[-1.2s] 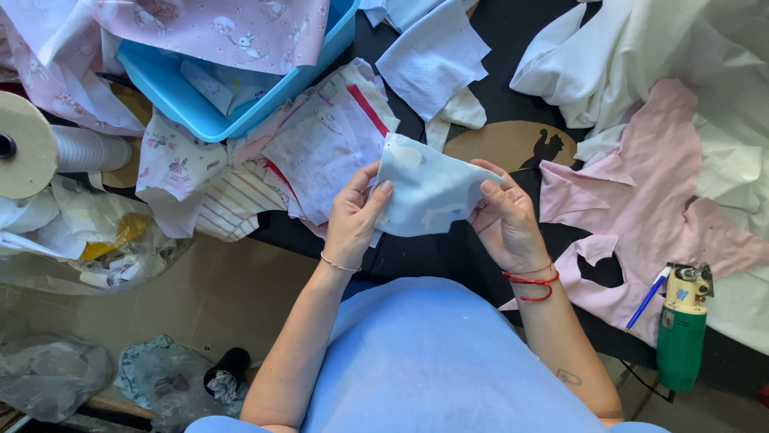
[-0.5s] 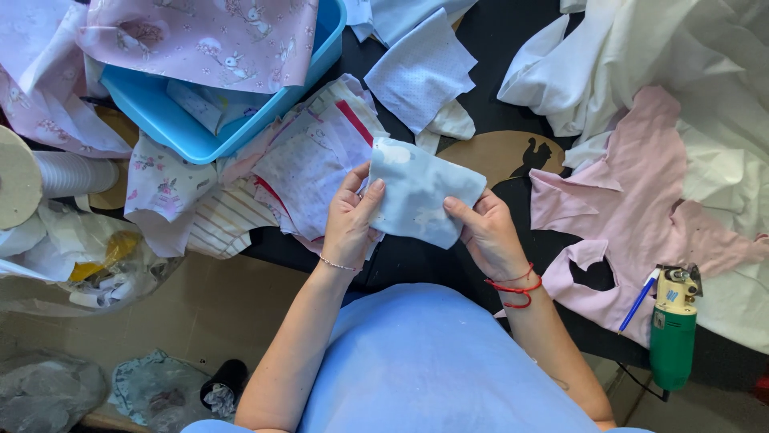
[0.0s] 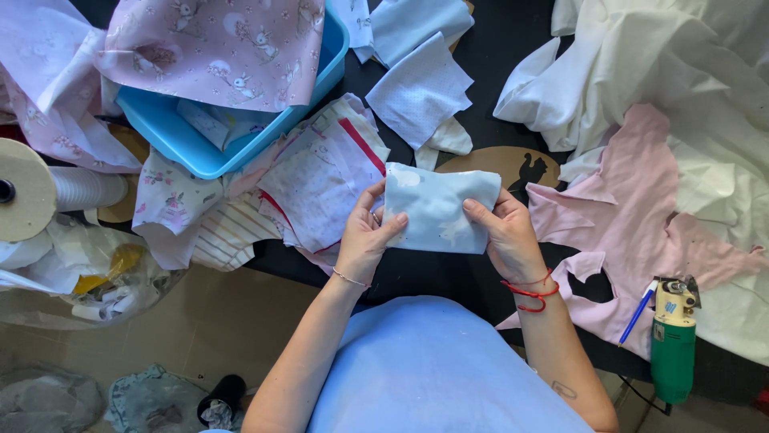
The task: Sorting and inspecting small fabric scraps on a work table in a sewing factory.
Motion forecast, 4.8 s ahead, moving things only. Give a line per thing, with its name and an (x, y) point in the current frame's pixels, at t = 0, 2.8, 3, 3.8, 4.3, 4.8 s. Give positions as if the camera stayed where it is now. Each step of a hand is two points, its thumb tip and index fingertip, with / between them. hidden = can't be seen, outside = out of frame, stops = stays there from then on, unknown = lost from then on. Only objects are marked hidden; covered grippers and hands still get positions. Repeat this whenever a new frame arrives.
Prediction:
light blue fabric piece with white print: (437, 209) (441, 218) (446, 251) (386, 223) (346, 202) (346, 202)
left hand: (405, 215)/(391, 181) (416, 290)/(411, 273) (419, 289)/(424, 266) (346, 229)/(337, 206) (219, 269)/(228, 261) outside
right hand: (465, 199)/(470, 190) (460, 200)/(458, 184) (479, 243)/(479, 238) (422, 201)/(420, 196) (384, 208)/(380, 201) (231, 332)/(230, 330)

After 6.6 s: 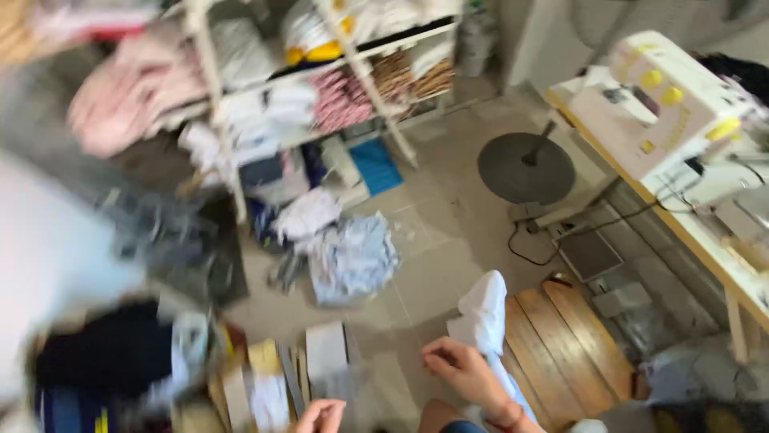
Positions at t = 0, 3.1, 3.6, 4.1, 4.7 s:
left hand: (339, 409)/(344, 408) outside outside outside outside

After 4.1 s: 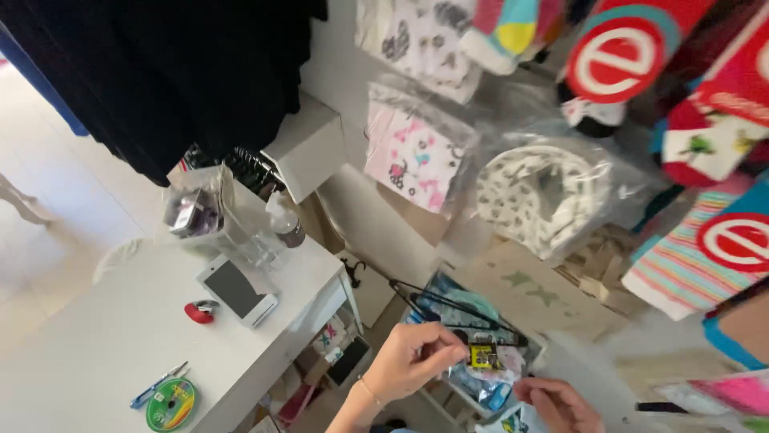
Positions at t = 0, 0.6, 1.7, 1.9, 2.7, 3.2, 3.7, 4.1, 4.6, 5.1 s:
bagged white bibs with gray print: (415, 38) (415, 38) (399, 66) (387, 73) (443, 84) (429, 107) (418, 110) stops
bagged bibs with pink print: (415, 154) (415, 154) (415, 154) (415, 154) (415, 154) (415, 154) (415, 154) (429, 155) (425, 172) (414, 166)
left hand: (460, 346)/(464, 357) (420, 326)/(430, 318) (409, 84)/(370, 29) (397, 90)/(361, 39) (430, 74)/(451, 77) (416, 76)/(436, 90) (387, 144)/(400, 126) (449, 189)/(402, 143) (403, 195)/(400, 151) (397, 176)/(388, 140)
right hand: (534, 390)/(522, 379) (510, 425)/(500, 411) outside/(510, 426) outside/(504, 425) outside outside outside outside/(485, 431) (430, 256)/(465, 213) (436, 233)/(429, 199)

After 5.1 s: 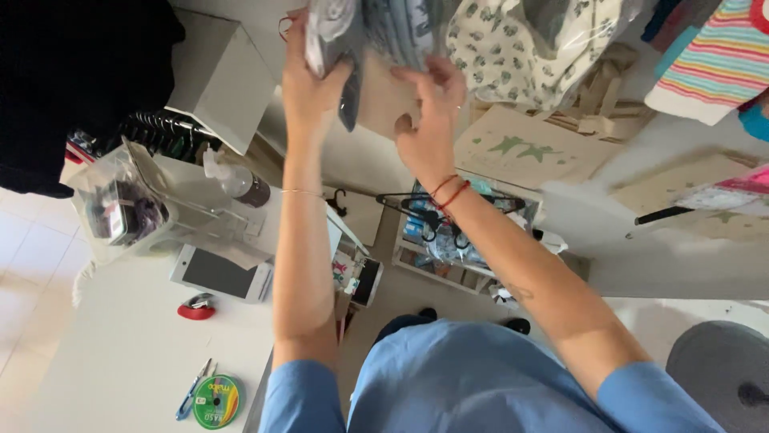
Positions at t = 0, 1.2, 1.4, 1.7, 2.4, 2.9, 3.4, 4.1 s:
bagged bibs with pink print: (361, 42) (357, 66) (356, 71) (359, 63) (369, 19) outside hidden hidden
left hand: (345, 64)/(314, 16) (353, 57)/(314, 17) (353, 61)/(319, 31) (355, 59)/(321, 18) (374, 68)/(323, 5) (372, 74)/(406, 93) (648, 308)/(633, 316) outside
right hand: (415, 120)/(394, 79) (427, 97)/(402, 56) (409, 101)/(421, 49) (419, 72)/(454, 9) (385, 93)/(413, 31) (444, 196)/(435, 169) (662, 324)/(654, 310) outside

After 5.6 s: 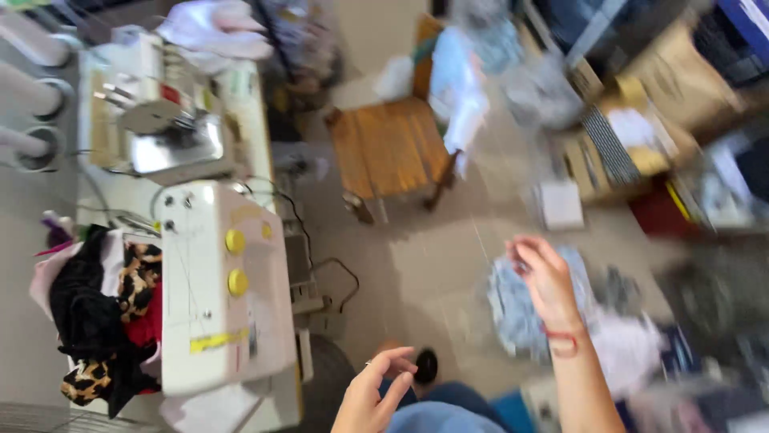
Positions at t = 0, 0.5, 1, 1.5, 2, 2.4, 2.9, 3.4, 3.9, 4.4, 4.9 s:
left hand: (407, 376)/(412, 354) (532, 73)/(528, 71) outside outside outside outside outside outside outside outside outside
right hand: (520, 251)/(519, 242) (616, 101)/(609, 99) outside outside outside outside outside outside outside outside outside

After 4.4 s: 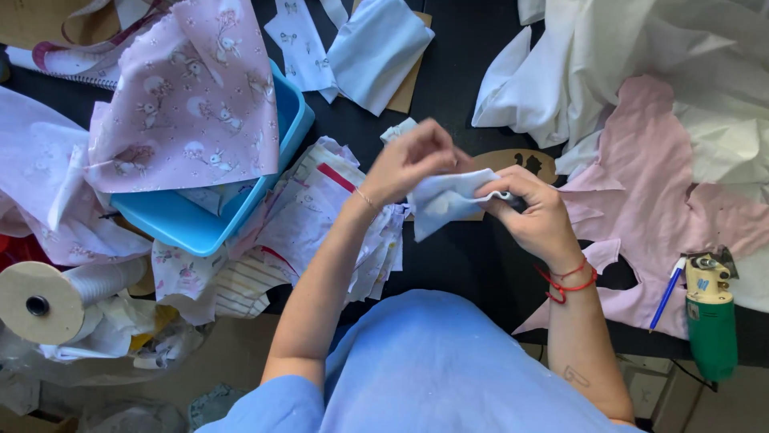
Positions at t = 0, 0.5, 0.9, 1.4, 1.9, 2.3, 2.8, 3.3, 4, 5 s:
light blue fabric piece with white print: (454, 202) (485, 221) (487, 219) (491, 231) (460, 149) (379, 69) (379, 69) (379, 69) hidden hidden
pale lavender-blue fabric piece: (457, 183) (494, 189) (499, 187) (493, 193) (498, 112) (374, 113) (374, 113) (374, 113) hidden hidden
folded stack of pale blue fabric: (379, 51) (381, 57) (371, 36) (393, 54) (393, 130) stops
small white fabric scrap: (398, 131) (398, 131) (398, 131) (398, 131) (398, 131) (398, 131) (357, 166) (308, 198) stops
curved brown cardboard template: (511, 165) (511, 165) (511, 165) (511, 165) (511, 165) (511, 165) (511, 165) (511, 165) (511, 165) (573, 284)
small pink fabric strip: (597, 256) (597, 256) (597, 256) (597, 256) (597, 256) (597, 256) (597, 256) (554, 281) (505, 286) (399, 319)
left hand: (459, 160)/(456, 157) (322, 29)/(327, 3) (398, 79)/(387, 68) (323, 45)/(340, 41) (369, 205)/(372, 195) (399, 239)/(395, 216) (357, 228)/(348, 190) (461, 267)/(460, 243) (529, 296)/(522, 276) (395, 338)/(395, 341)
right hand: (473, 201)/(474, 194) (504, 221)/(506, 210) (507, 223)/(509, 211) (506, 229)/(507, 217) (481, 135)/(491, 129) (441, 170)/(450, 143) (573, 296)/(574, 287) (567, 285)/(596, 281) (579, 312)/(579, 299) (543, 276)/(575, 261)

